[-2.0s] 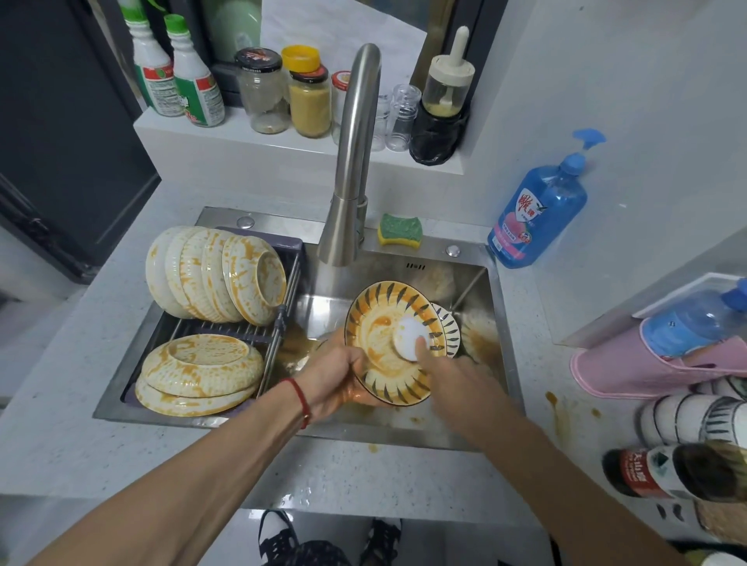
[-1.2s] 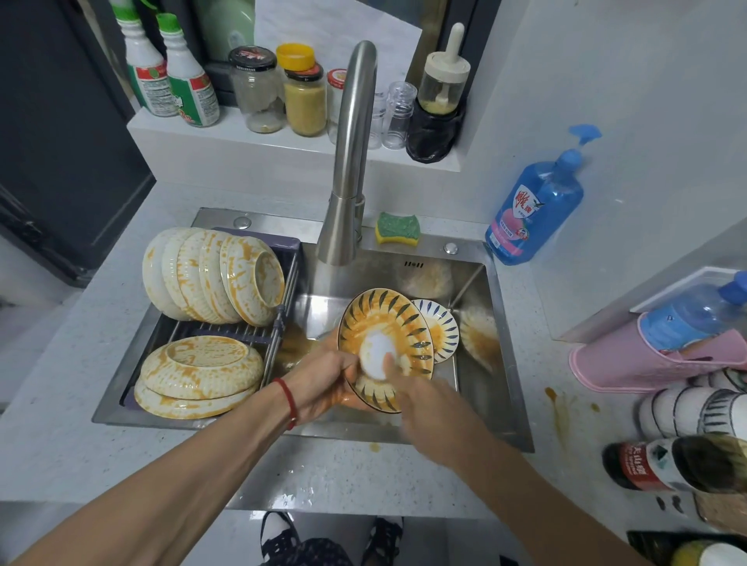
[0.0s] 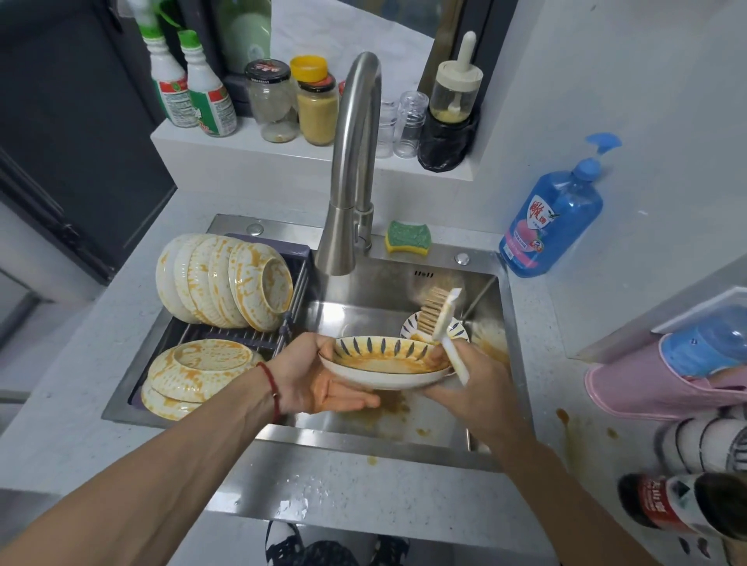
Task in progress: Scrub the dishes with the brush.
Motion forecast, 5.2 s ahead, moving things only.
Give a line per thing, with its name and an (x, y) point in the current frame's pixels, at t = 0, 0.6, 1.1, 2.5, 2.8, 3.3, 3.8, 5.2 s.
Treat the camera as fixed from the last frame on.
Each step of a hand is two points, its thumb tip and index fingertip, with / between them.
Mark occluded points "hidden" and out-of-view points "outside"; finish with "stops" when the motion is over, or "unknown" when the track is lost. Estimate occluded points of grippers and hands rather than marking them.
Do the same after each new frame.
white dish with dark striped rim: (385, 362) (406, 322) (390, 341) (362, 348) (365, 345) (361, 341) (359, 332) (385, 357)
white dish brush: (442, 315) (482, 293) (398, 318) (422, 345) (435, 346) (421, 355) (409, 348) (418, 331)
left hand: (340, 364)/(374, 373) (409, 335)/(389, 310) (397, 335)/(385, 317) (346, 364)/(348, 329) (351, 362)/(349, 329) (353, 357)/(360, 333) (367, 347)/(361, 328) (389, 372)/(383, 328)
right hand: (410, 388)/(434, 359) (480, 315)/(472, 317) (415, 345)/(414, 291) (437, 365)/(432, 325) (444, 364)/(442, 326) (429, 389)/(439, 335) (424, 389)/(433, 330) (428, 358)/(433, 314)

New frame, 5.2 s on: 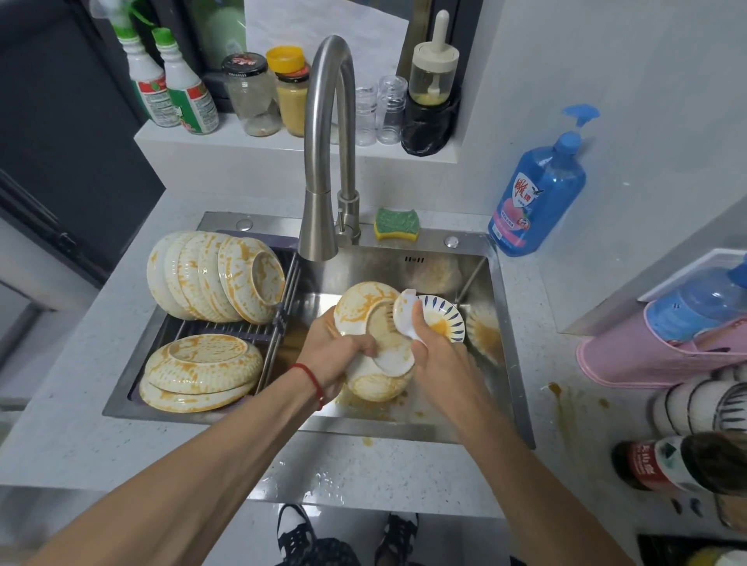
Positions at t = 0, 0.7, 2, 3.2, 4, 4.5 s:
white dish with dark striped rim: (373, 341) (369, 331) (369, 336) (360, 346) (335, 349) (318, 339)
white dish brush: (405, 314) (391, 324) (410, 344) (366, 315) (330, 316) (326, 305)
left hand: (377, 354)/(372, 313) (369, 336)/(362, 304) (366, 341)/(360, 304) (364, 343)/(368, 315) (329, 348)/(335, 322) (302, 350)/(316, 313)
right hand: (416, 339)/(419, 296) (401, 360)/(405, 307) (420, 370)/(422, 321) (388, 349)/(380, 291) (361, 350)/(344, 297) (355, 345)/(346, 287)

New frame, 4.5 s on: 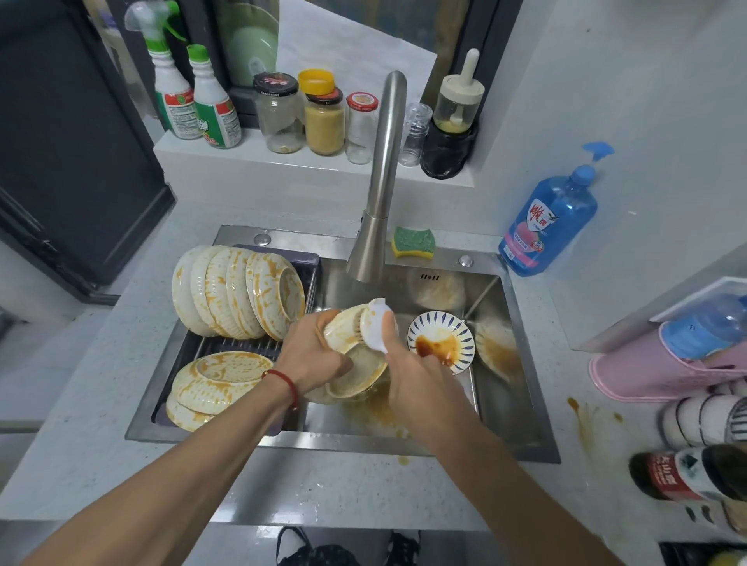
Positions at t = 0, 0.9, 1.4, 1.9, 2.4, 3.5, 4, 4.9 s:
white dish with dark striped rim: (355, 357) (291, 360) (236, 376) (233, 375) stops
white dish with dark striped rim: (441, 342) (441, 342) (441, 342) (441, 342) (441, 342) (426, 362) (414, 359) (415, 363)
white dish brush: (372, 324) (296, 316) (340, 342) (362, 360) (428, 337) (460, 361) (396, 338) (441, 346)
left hand: (348, 369)/(359, 332) (278, 374)/(289, 332) (225, 378)/(228, 365) (218, 345)/(188, 373) (337, 364)/(329, 360) (408, 392)/(406, 382) (387, 386)/(404, 357) (387, 389)/(397, 361)
right hand: (401, 364)/(393, 307) (333, 337)/(315, 291) (357, 355)/(350, 326) (374, 374)/(369, 348) (435, 353)/(432, 326) (475, 383)/(470, 351) (421, 367)/(408, 328) (465, 374)/(450, 334)

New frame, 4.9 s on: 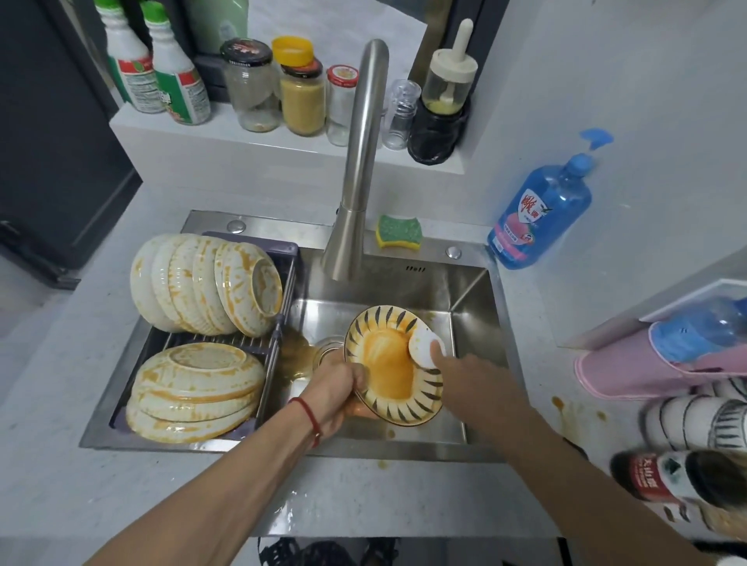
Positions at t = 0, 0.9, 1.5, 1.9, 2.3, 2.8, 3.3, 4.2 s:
white dish with dark striped rim: (396, 364) (403, 364) (386, 354) (385, 359) (403, 365) (383, 348) (395, 368) (392, 360)
white dish brush: (424, 347) (412, 334) (376, 382) (411, 380) (367, 351) (402, 379) (394, 342) (389, 373)
left hand: (365, 393)/(377, 363) (380, 398)/(393, 349) (356, 396)/(375, 344) (359, 395)/(375, 341) (368, 399)/(395, 372) (358, 389)/(368, 338) (364, 409)/(386, 354) (361, 405)/(380, 347)
right hand: (448, 376)/(434, 333) (430, 366)/(422, 321) (407, 418)/(392, 366) (435, 408)/(424, 363) (391, 387)/(380, 338) (431, 405)/(414, 363) (421, 379)/(406, 331) (420, 409)/(406, 357)

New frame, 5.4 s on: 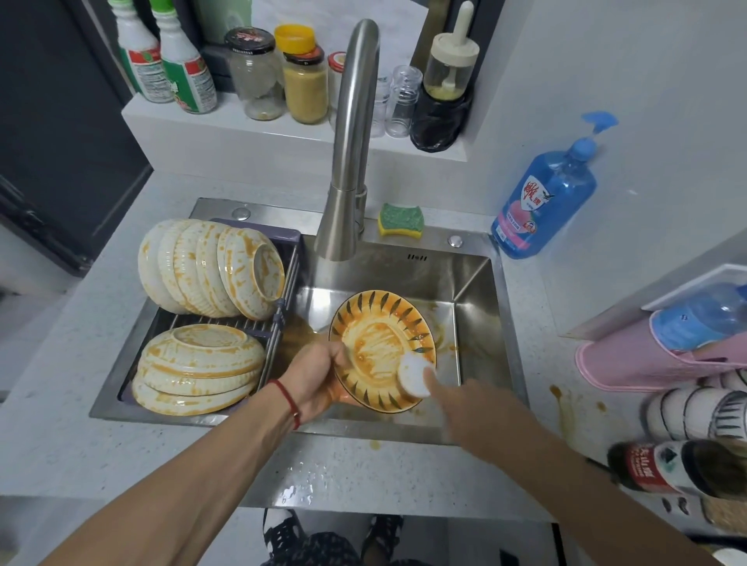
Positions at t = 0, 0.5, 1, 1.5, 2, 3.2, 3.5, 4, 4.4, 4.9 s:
white dish with dark striped rim: (383, 350) (381, 335) (395, 353) (425, 312) (406, 325) (382, 325) (380, 326) (381, 319) (369, 318) (368, 321)
white dish brush: (414, 373) (383, 376) (435, 313) (495, 280) (444, 288) (428, 298) (441, 307) (444, 313) (430, 332) (424, 336)
left hand: (352, 372)/(372, 361) (350, 363)/(364, 347) (353, 356)/(371, 338) (416, 316)/(390, 307) (413, 324)/(395, 304) (368, 349)/(368, 314) (365, 351)/(360, 314) (376, 339)/(374, 310) (375, 338)/(376, 315) (387, 335)/(379, 320)
right hand: (446, 402)/(419, 354) (419, 409)/(397, 363) (430, 386)/(439, 329) (457, 327)/(464, 308) (462, 326)/(455, 264) (445, 318)/(434, 280) (453, 323)/(444, 286) (454, 333)/(448, 293) (443, 354)/(440, 307) (436, 365)/(433, 314)

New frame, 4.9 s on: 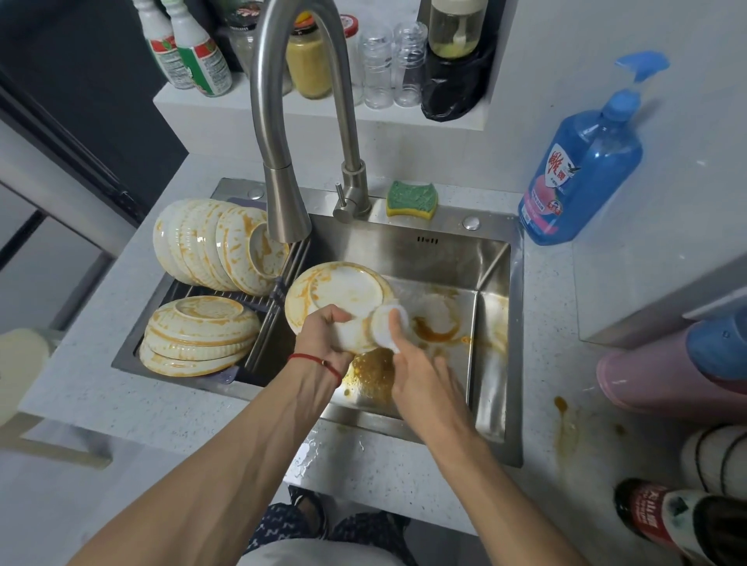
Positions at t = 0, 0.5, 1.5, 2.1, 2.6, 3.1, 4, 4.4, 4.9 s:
white dish with dark striped rim: (338, 306) (343, 313) (358, 321) (356, 317) (364, 328) (383, 312) (363, 328) (366, 326) (370, 326)
white dish brush: (388, 326) (393, 340) (381, 315) (375, 326) (418, 305) (473, 266) (383, 294) (396, 286) (401, 290)
left hand: (353, 321)/(354, 305) (364, 336)/(349, 318) (368, 333)/(355, 291) (356, 323)/(345, 288) (364, 328)/(358, 294) (377, 325)/(364, 294) (373, 332)/(364, 303) (373, 326)/(376, 299) (378, 334)/(376, 306)
right hand: (400, 358)/(399, 303) (407, 366)/(403, 315) (391, 344)/(386, 291) (383, 354)/(382, 302) (415, 336)/(432, 284) (413, 304)/(439, 293) (405, 319)/(410, 272) (417, 318)/(419, 268) (418, 316)/(420, 274)

